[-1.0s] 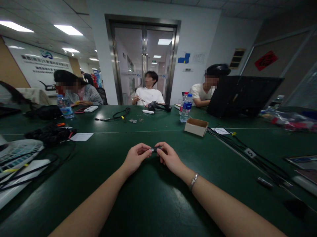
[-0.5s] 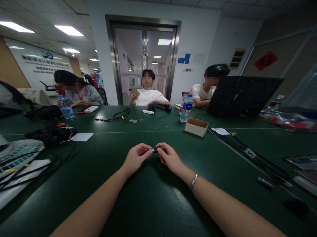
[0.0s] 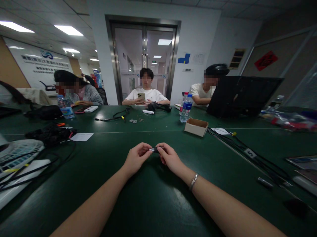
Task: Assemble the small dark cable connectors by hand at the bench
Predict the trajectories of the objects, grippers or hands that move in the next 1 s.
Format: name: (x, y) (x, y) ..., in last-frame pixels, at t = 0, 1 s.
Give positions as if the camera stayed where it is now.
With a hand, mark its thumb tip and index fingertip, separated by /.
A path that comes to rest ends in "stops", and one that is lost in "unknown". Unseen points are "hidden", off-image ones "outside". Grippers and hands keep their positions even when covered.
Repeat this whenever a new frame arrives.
small dark connector with metal tip: (154, 150) (144, 153)
left hand: (153, 153)/(152, 150) (145, 143)/(147, 150)
right hand: (158, 148)/(156, 148) (151, 158)/(150, 156)

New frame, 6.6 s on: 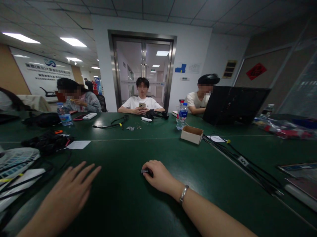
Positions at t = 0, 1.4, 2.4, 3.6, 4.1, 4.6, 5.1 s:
small dark connector with metal tip: (148, 172) (154, 163) (152, 163) stops
left hand: (99, 187)/(109, 169) (149, 166)/(150, 162) (148, 164)/(148, 161) (148, 162)/(148, 162) (148, 162)/(149, 160) (148, 164)/(148, 157) (147, 160)/(147, 160)
right hand: (145, 174)/(143, 172) (152, 169)/(152, 164) (153, 167)/(151, 164) stops

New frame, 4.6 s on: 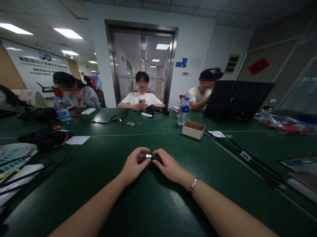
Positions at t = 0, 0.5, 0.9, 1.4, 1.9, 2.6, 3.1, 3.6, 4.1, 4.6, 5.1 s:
left hand: (150, 159)/(149, 152) (148, 155)/(149, 155) (148, 157)/(149, 154) (147, 154)/(148, 156) (147, 157)/(148, 154) (147, 154)/(149, 156) (148, 155)/(148, 154) (147, 157)/(148, 153) (148, 158)/(149, 154) (148, 155)/(148, 160) (149, 158)/(149, 156)

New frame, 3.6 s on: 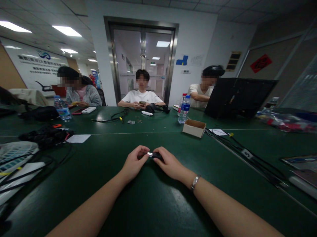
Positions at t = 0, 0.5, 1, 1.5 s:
left hand: (148, 155)/(149, 152) (149, 156)/(150, 152) (149, 153)/(149, 158) (150, 156)/(150, 154)

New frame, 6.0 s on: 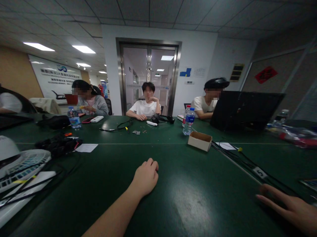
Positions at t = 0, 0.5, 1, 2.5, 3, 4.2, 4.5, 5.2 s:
left hand: (156, 172)/(158, 171) (156, 172)/(159, 171) (156, 172)/(159, 171) (156, 172)/(159, 172) (155, 172)/(159, 172) (156, 172)/(159, 172) (155, 168)/(159, 168) (147, 159)/(154, 156)

